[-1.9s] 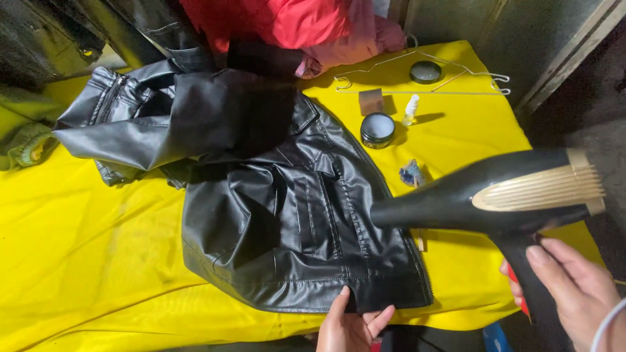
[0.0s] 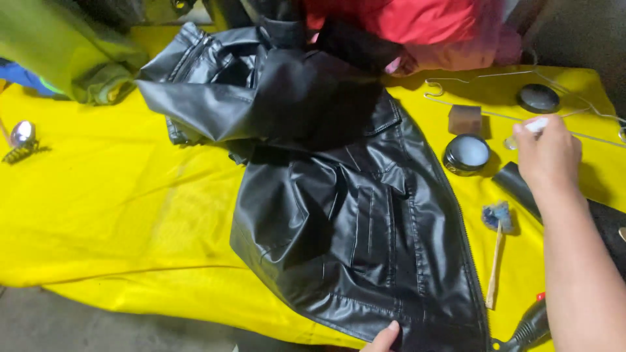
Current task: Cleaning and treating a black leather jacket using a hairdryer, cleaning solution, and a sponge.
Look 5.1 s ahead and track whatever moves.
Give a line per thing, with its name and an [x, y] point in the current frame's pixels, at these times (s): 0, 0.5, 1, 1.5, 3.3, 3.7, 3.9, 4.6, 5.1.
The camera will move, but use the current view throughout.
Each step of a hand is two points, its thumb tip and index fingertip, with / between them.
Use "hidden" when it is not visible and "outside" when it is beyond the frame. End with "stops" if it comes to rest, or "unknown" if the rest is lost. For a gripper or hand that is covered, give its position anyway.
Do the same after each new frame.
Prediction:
small spray bottle with white top: [525, 133] [410, 205] [412, 223] [411, 270] [485, 138] stops
right hand: [518, 127]/[530, 130] [404, 219]/[403, 194] [405, 235]/[399, 213] [409, 287]/[399, 269] [445, 164]/[476, 130] [435, 252]/[451, 218] [446, 287]/[458, 254] [552, 320]/[564, 297] [541, 273]/[573, 272]

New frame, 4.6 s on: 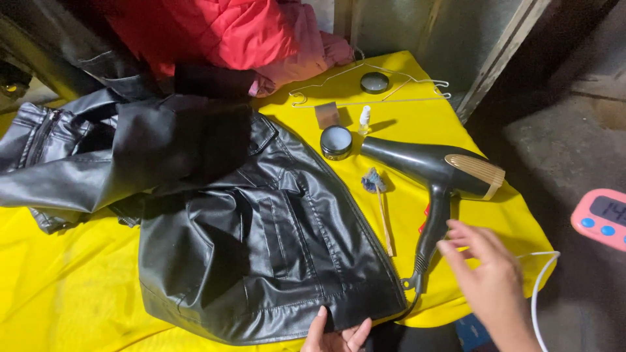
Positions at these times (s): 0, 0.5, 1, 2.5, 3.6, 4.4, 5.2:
black and gold hairdryer: [438, 170] [438, 170] [438, 170] [391, 166] [485, 157] [440, 165] [432, 168]
right hand: [443, 248]/[448, 227] [431, 214]/[456, 206] [423, 206]/[448, 203] [406, 217]/[408, 205] [519, 192]/[473, 196] [457, 189]/[436, 193] [431, 220]/[461, 194]

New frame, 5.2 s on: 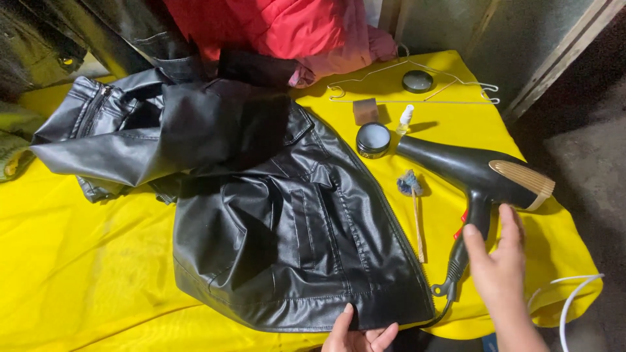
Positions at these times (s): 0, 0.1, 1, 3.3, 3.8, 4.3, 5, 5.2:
blue sponge swab on wooden stick: [411, 192] [411, 192] [417, 170] [373, 228] [370, 226] [371, 198] [362, 233] [364, 234]
left hand: [351, 304]/[376, 302] [350, 304]/[371, 301] [352, 304]/[370, 301] [345, 319]/[361, 307] [359, 311]/[382, 315] [364, 310]/[380, 305] [360, 312]/[380, 308] [389, 345]/[360, 316]
right hand: [471, 229]/[506, 206] [447, 234]/[479, 199] [415, 169]/[410, 153] [369, 230]/[364, 225] [364, 230]/[359, 226] [367, 201]/[364, 191] [356, 236]/[352, 229] [357, 237]/[353, 230]

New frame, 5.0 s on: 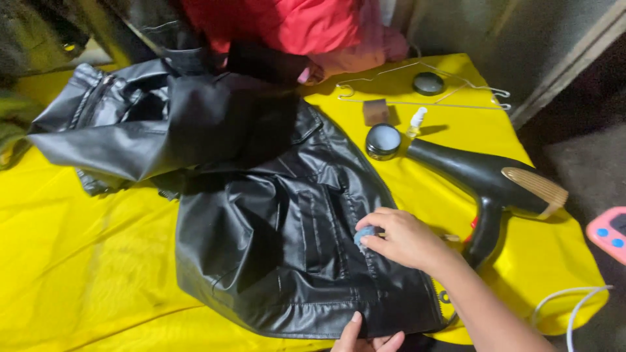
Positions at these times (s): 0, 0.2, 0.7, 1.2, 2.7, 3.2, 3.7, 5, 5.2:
blue sponge swab on wooden stick: [370, 236] [371, 236] [371, 237] [384, 197] [360, 198] [373, 184] [358, 185] [398, 272] [377, 292]
left hand: [362, 314]/[382, 311] [391, 348]/[362, 319] [403, 343]/[363, 318] [371, 332]/[367, 315] unknown
right hand: [364, 238]/[359, 231] [365, 239]/[361, 232] [366, 239]/[361, 232] [379, 200]/[375, 187] [357, 208]/[351, 190] [371, 188]/[369, 171] [354, 191]/[353, 179] [394, 279]/[390, 270] [375, 298]/[369, 290]

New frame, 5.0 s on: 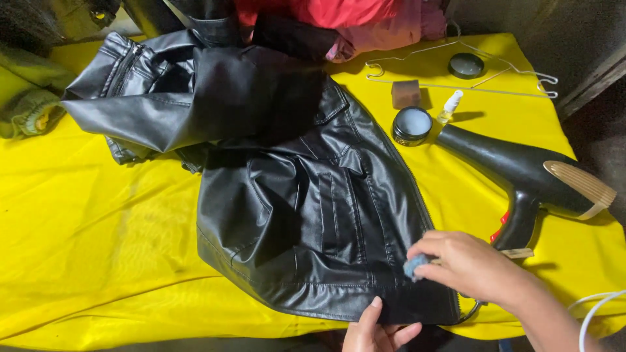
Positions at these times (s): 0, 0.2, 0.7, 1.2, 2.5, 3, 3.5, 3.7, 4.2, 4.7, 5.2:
blue sponge swab on wooden stick: [421, 265] [397, 282] [406, 215] [438, 257] [443, 261] [428, 267] [424, 223] [448, 284] [435, 235] [406, 237] [418, 212]
left hand: [379, 306]/[386, 307] [377, 299]/[394, 291] [374, 298]/[392, 291] [375, 295]/[394, 285] [376, 295]/[393, 285] [377, 296]/[394, 288] [375, 297]/[386, 284] [376, 295]/[393, 289] [375, 296]/[389, 285] [377, 299]/[389, 297] [377, 299]/[391, 292]
right hand: [416, 272]/[411, 262] [394, 288]/[388, 280] [408, 213]/[401, 207] [438, 256]/[428, 249] [442, 259]/[432, 254] [430, 268]/[420, 270] [427, 226]/[416, 218] [454, 284]/[441, 280] [437, 239]/[426, 227] [406, 239]/[396, 235] [421, 214]/[413, 205]

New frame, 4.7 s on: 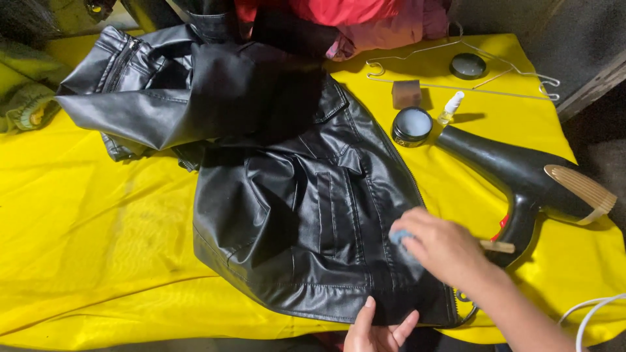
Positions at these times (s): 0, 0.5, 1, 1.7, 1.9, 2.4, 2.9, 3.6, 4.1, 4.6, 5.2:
blue sponge swab on wooden stick: [403, 237] [415, 211] [406, 261] [433, 276] [400, 246] [414, 220] [433, 273] [429, 279] [389, 183] [399, 224] [407, 204]
left hand: [373, 299]/[385, 296] [373, 299]/[387, 292] [381, 316]/[379, 305] [400, 331]/[380, 309] [379, 309]/[384, 307] [372, 299]/[385, 297] [379, 307]/[383, 305] [375, 300]/[388, 295] [372, 300]/[384, 300] [373, 300]/[384, 304] [371, 295]/[383, 281]
right hand: [403, 238]/[392, 235] [418, 214]/[410, 205] [408, 261]/[397, 258] [436, 274]/[423, 270] [404, 248]/[391, 240] [417, 223]/[405, 214] [437, 271]/[424, 269] [433, 278]/[419, 276] [390, 188]/[381, 170] [397, 225]/[391, 219] [406, 207]/[400, 198]

